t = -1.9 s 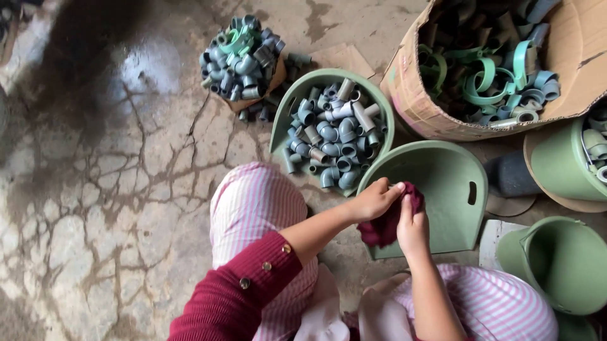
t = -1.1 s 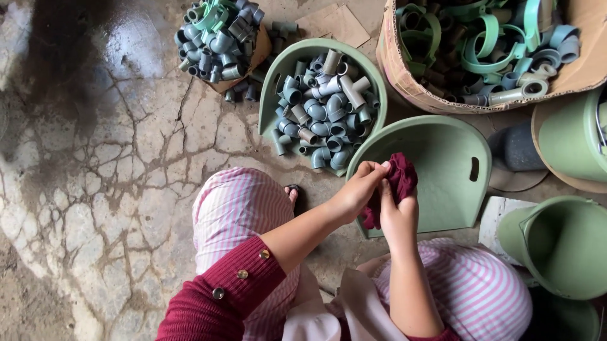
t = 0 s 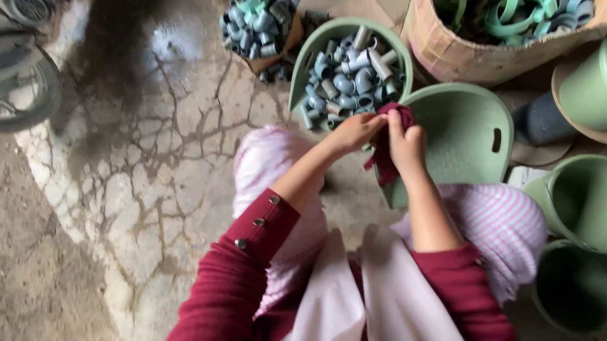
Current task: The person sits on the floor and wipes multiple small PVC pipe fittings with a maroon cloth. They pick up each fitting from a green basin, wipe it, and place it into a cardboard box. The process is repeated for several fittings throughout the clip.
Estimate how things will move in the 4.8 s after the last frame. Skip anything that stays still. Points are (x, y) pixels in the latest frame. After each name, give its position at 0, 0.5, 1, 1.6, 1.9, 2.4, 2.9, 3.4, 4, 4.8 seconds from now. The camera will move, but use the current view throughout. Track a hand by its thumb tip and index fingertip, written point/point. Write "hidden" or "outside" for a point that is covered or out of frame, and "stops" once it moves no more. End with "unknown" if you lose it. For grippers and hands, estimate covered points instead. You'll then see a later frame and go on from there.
maroon cloth: (390, 137) (382, 110) (487, 52) (473, 51) (452, 73) (450, 101) (457, 97) (493, 52) (428, 86) (428, 67)
small grey pipe fitting: (367, 145) (369, 125) (384, 107) hidden hidden hidden hidden hidden hidden hidden
left hand: (392, 117)/(385, 126) (382, 102)/(380, 124) (376, 101)/(382, 116) (391, 39)/(378, 53) (401, 28)/(404, 23) outside/(507, 0) (483, 24)/(485, 21) (410, 75)/(407, 58) (421, 82)/(424, 58) (408, 72)/(415, 84)
right hand: (391, 112)/(396, 136) (373, 121)/(395, 103) (484, 36)/(482, 55) (470, 34)/(468, 54) (452, 70)/(459, 87) (440, 110)/(454, 109) (452, 100)/(459, 105) (502, 36)/(486, 60) (429, 73)/(424, 90) (414, 62)/(427, 62)

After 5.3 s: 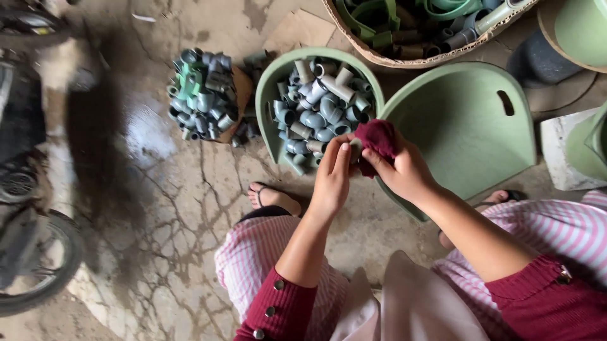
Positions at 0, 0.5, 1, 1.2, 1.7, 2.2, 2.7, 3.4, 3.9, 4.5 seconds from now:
maroon cloth: (377, 142) (354, 156) (358, 179) (354, 175) (353, 172) (340, 181) (356, 169) (364, 139) (362, 146) (363, 147)
short olive-grey pipe coupling: (356, 149) hidden hidden hidden hidden hidden (338, 166) (348, 134) (322, 141) hidden
left hand: (354, 144)/(367, 136) (344, 139)/(349, 141) (342, 153)/(351, 152) (341, 153)/(348, 162) (335, 157)/(345, 162) (344, 148)/(357, 144) (324, 151)/(336, 143) (348, 148)/(341, 129) (328, 139)/(330, 143) (329, 131)/(316, 134)
right hand: (359, 147)/(371, 138) (343, 174)/(356, 157) (348, 185)/(357, 170) (343, 188)/(352, 161) (339, 183)/(340, 157) (321, 193)/(340, 169) (341, 139)/(351, 154) (343, 124)/(358, 133) (354, 151)/(379, 155) (358, 156)/(373, 155)

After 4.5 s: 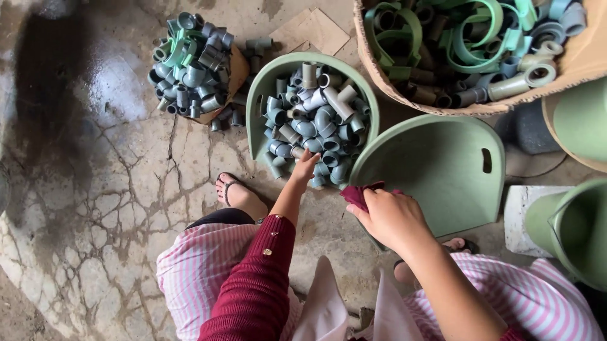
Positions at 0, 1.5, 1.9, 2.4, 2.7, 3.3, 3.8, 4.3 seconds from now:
maroon cloth: (358, 195) (455, 212) (520, 214) (377, 266) (367, 242) (360, 215) (354, 210) (373, 196)
blue-grey threaded pipe adapter: hidden hidden (476, 152) (347, 240) (345, 231) (340, 218) (337, 207) (345, 195)
left hand: (320, 152)/(306, 150) (436, 35)/(438, 37) (465, 157)/(465, 127) (355, 259)/(353, 222) (343, 240)/(344, 205) (342, 214)/(354, 194) (324, 207)/(347, 172) (333, 195)/(341, 164)
right hand: (353, 206)/(366, 204) (454, 231)/(446, 225) (508, 225)/(494, 229) (354, 259)/(390, 279) (373, 215)/(365, 230) (353, 202)/(353, 202) (350, 198)/(349, 184) (365, 184)/(373, 172)

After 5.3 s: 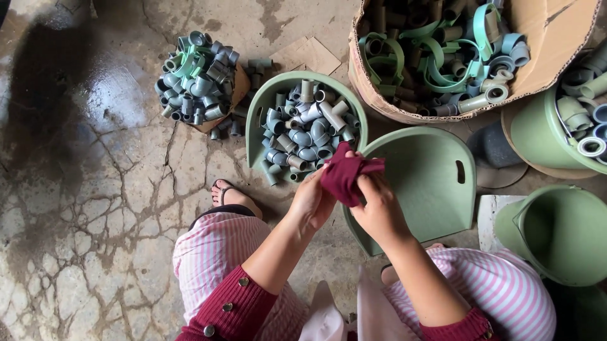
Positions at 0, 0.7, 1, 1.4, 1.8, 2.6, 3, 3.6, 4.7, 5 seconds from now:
maroon cloth: (347, 174) (368, 184) (385, 177) (368, 174) (363, 189) (375, 193) (399, 184) (352, 200) (372, 178) (369, 183)
blue-grey threaded pipe adapter: hidden (358, 188) (341, 183) (335, 181) hidden hidden (342, 180) (336, 203) (348, 171) (350, 175)
left hand: (328, 165)/(337, 158) (365, 203)/(371, 171) (342, 187)/(315, 137) (337, 168)/(347, 151) (344, 176)/(339, 138) (352, 186)/(355, 147) (332, 164)/(349, 158) (334, 162)/(342, 196) (343, 171)/(356, 163) (348, 176)/(356, 166)
right hand: (346, 191)/(346, 176) (365, 170)/(362, 180) (401, 169)/(381, 162) (354, 196)/(356, 185) (340, 203)/(355, 179) (357, 193)/(368, 184) (415, 169)/(396, 158) (330, 211)/(347, 199) (348, 185)/(356, 170) (355, 178)/(359, 176)

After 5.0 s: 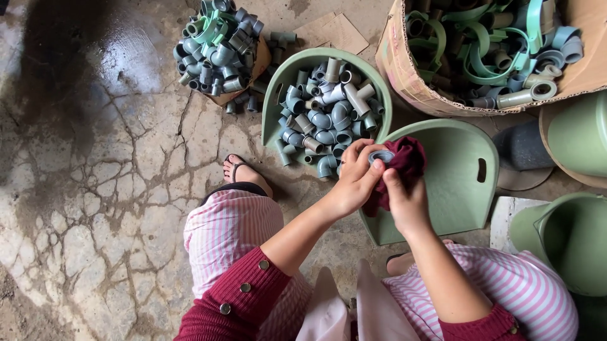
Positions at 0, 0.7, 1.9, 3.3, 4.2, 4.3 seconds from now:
maroon cloth: (400, 169) (398, 178) (350, 179) (472, 175) (456, 201) (460, 198)
blue-grey threaded pipe adapter: (380, 159) (388, 178) (291, 93) hidden hidden hidden
left hand: (380, 160)/(387, 150) (377, 193)/(384, 174) (291, 97)/(295, 104) (552, 62)/(545, 61) (565, 37)/(566, 25) (556, 34)/(558, 30)
right hand: (386, 162)/(389, 161) (400, 152)/(386, 162) (356, 196)/(359, 183) (473, 195)/(482, 188) (463, 211)/(468, 215) (471, 212)/(473, 211)

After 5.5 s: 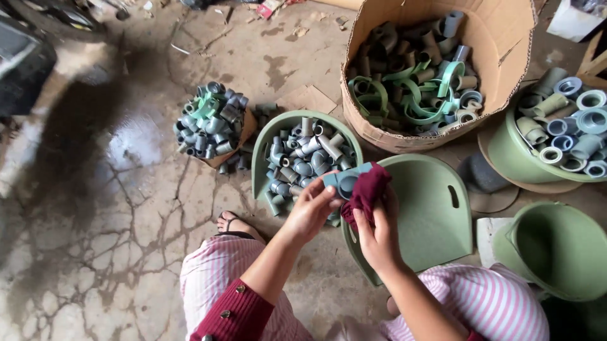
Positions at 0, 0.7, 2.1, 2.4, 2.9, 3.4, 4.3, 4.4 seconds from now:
maroon cloth: (366, 192) (370, 194) (387, 188) (386, 172) (357, 189) (368, 198) (404, 188) (380, 195)
large blue pipe tee: (345, 181) (351, 205) (357, 190) (355, 184) (349, 203) (361, 192) (357, 219) (355, 222)
left hand: (333, 188)/(337, 173) (346, 201)/(352, 168) (361, 211)/(350, 183) (352, 205)/(338, 177) (340, 213)/(341, 191) (366, 197)/(347, 175) (341, 171)/(350, 173) (338, 173)/(343, 173)
right hand: (357, 209)/(366, 189) (367, 164)/(365, 189) (369, 182)/(386, 183) (355, 202)/(366, 179) (346, 206)/(353, 182) (387, 173)/(371, 174) (438, 178)/(389, 174) (383, 190)/(370, 178)

